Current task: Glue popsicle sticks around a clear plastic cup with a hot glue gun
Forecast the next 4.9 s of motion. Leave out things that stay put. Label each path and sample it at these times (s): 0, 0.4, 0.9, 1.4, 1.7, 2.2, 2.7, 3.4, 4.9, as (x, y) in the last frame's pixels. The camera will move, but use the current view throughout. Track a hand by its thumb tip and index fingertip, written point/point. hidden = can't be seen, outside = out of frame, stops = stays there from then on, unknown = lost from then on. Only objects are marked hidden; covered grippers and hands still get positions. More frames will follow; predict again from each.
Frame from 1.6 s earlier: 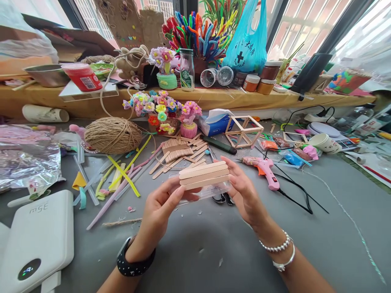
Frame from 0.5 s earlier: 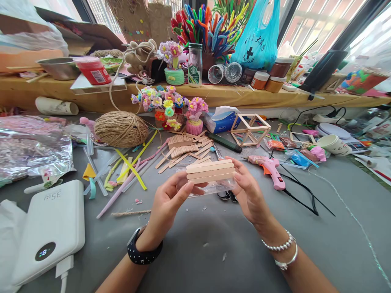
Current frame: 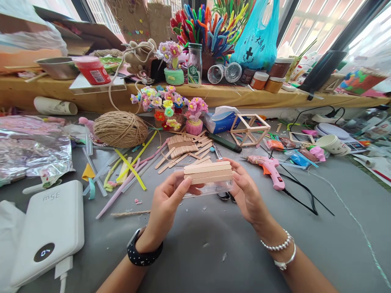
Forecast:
left hand: (191, 180)/(195, 175) (189, 179)/(194, 175) (189, 180)/(194, 176) (193, 181)/(195, 174) (198, 184)/(198, 172) (195, 183)/(197, 174) (200, 189)/(201, 178) (194, 181)/(201, 195) (200, 187)/(203, 176)
right hand: (234, 173)/(226, 161) (232, 173)/(225, 161) (232, 174)/(227, 161) (234, 173)/(227, 162) (235, 172)/(228, 161) (234, 172)/(228, 161) (232, 175)/(228, 163) (227, 179)/(226, 164) (229, 183)/(225, 158)

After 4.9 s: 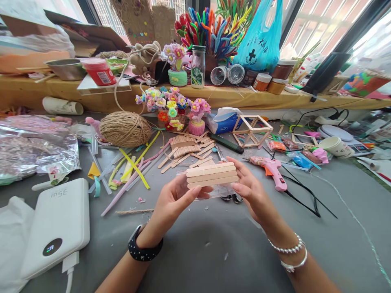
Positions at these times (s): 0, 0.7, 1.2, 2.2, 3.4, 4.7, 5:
clear plastic cup with glued popsicle sticks: (210, 179) (209, 184) (209, 185) (209, 186) (205, 178) (206, 188) (171, 165)
left hand: (204, 186)/(206, 175) (199, 185)/(205, 179) (198, 188)/(204, 182) (198, 188)/(203, 183) (205, 184)/(207, 168) (214, 200)/(204, 164) (174, 165)/(185, 159)
right hand: (231, 183)/(228, 158) (232, 189)/(228, 168) (232, 192)/(230, 171) unknown

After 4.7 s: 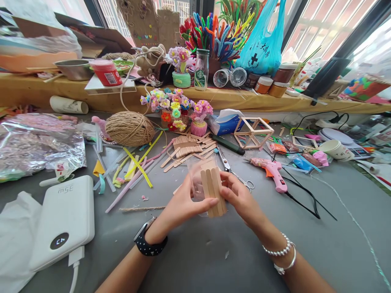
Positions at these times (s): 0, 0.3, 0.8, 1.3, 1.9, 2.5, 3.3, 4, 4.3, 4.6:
clear plastic cup with glued popsicle sticks: (208, 187) (175, 164) (158, 156) (163, 158) (161, 158) (161, 156) (180, 169) (183, 171) stops
wooden popsicle stick: hidden hidden hidden hidden hidden hidden (208, 183) (216, 183) (206, 201) (207, 201)
wooden popsicle stick: hidden hidden hidden hidden hidden hidden (213, 183) (220, 184) (211, 201) (212, 201)
left hand: (216, 199)/(206, 164) (178, 164)/(188, 158) (163, 157)/(164, 143) (172, 160)/(164, 147) (172, 159)/(162, 147) (167, 156)/(164, 148) (191, 176)/(173, 160) (188, 186)/(183, 179) (210, 192)/(205, 197) (205, 187)/(202, 197)
right hand: (220, 187)/(214, 174) (242, 167)/(233, 165) (211, 174)/(208, 167) (199, 165)/(198, 167) (197, 175)/(196, 174) (196, 178)/(192, 177) (219, 181)/(210, 179) (213, 187)/(218, 191) (204, 205)/(213, 210) (208, 202)/(207, 213)

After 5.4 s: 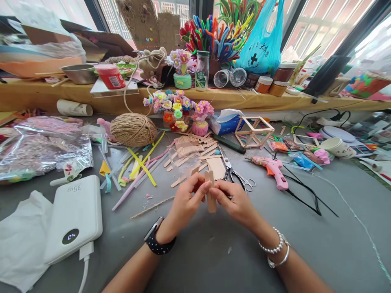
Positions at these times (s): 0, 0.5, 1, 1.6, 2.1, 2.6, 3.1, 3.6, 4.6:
wooden popsicle stick: (210, 192) (213, 208) (210, 200) (200, 187) (192, 186) (184, 186) (219, 192) (216, 200) (212, 187)
wooden popsicle stick: (213, 192) (218, 210) (219, 203) (226, 190) (228, 184) (226, 175) (251, 172) (242, 195) (235, 212)
left hand: (211, 183)/(208, 191) (221, 191)/(215, 201) (211, 182)/(215, 192) (198, 174)/(200, 189) (188, 175)/(193, 192) (186, 183)/(197, 193) (217, 191)/(221, 186) (217, 188)/(217, 197) (216, 187)/(214, 202)
right hand: (211, 189)/(212, 202) (224, 181)/(225, 197) (227, 175)/(225, 190) (242, 169)/(236, 183) (247, 167)/(240, 181) (246, 164)/(238, 170) (230, 173)/(228, 175) (222, 182)/(219, 183) (220, 194)/(215, 189)

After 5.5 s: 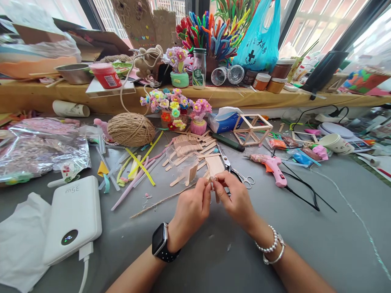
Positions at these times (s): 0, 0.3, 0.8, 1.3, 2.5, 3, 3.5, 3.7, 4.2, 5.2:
wooden popsicle stick: hidden hidden hidden hidden hidden hidden hidden hidden (224, 166) (224, 183)
left hand: (208, 188)/(211, 190) (209, 187)/(211, 190) (209, 188)/(211, 192) (209, 187)/(211, 193) (208, 184)/(206, 198) (208, 187)/(207, 196) (208, 188)/(208, 194) (207, 186)/(206, 193) (207, 184)/(207, 198) (216, 186)/(216, 199)
right hand: (216, 183)/(212, 185) (217, 186)/(212, 187) (217, 187)/(211, 186) (216, 187)/(211, 187) (215, 186)/(208, 183) (214, 186)/(208, 184) (216, 185)/(210, 183) (215, 183)/(211, 183) (227, 170)/(222, 174) (217, 182)/(218, 192)

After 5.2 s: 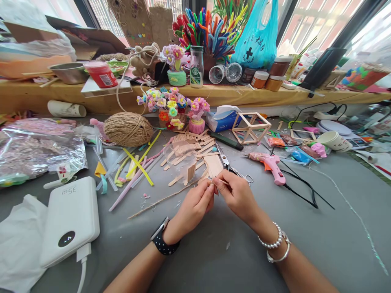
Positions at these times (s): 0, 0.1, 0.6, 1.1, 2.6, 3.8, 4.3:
wooden popsicle stick: (210, 183) (211, 183) (209, 181) (207, 179) (208, 175) hidden (210, 179)
wooden popsicle stick: (222, 182) (222, 184) (220, 192) (222, 193) (217, 192) (214, 191) (218, 192)
left hand: (214, 186)/(215, 198) (215, 186)/(215, 199) (215, 185)/(214, 200) (209, 184)/(211, 192) (208, 187)/(211, 180) (207, 189)/(214, 177) (210, 185)/(219, 182)
right hand: (215, 181)/(217, 192) (216, 182)/(217, 191) (214, 184)/(217, 191) (213, 186)/(209, 175) stops

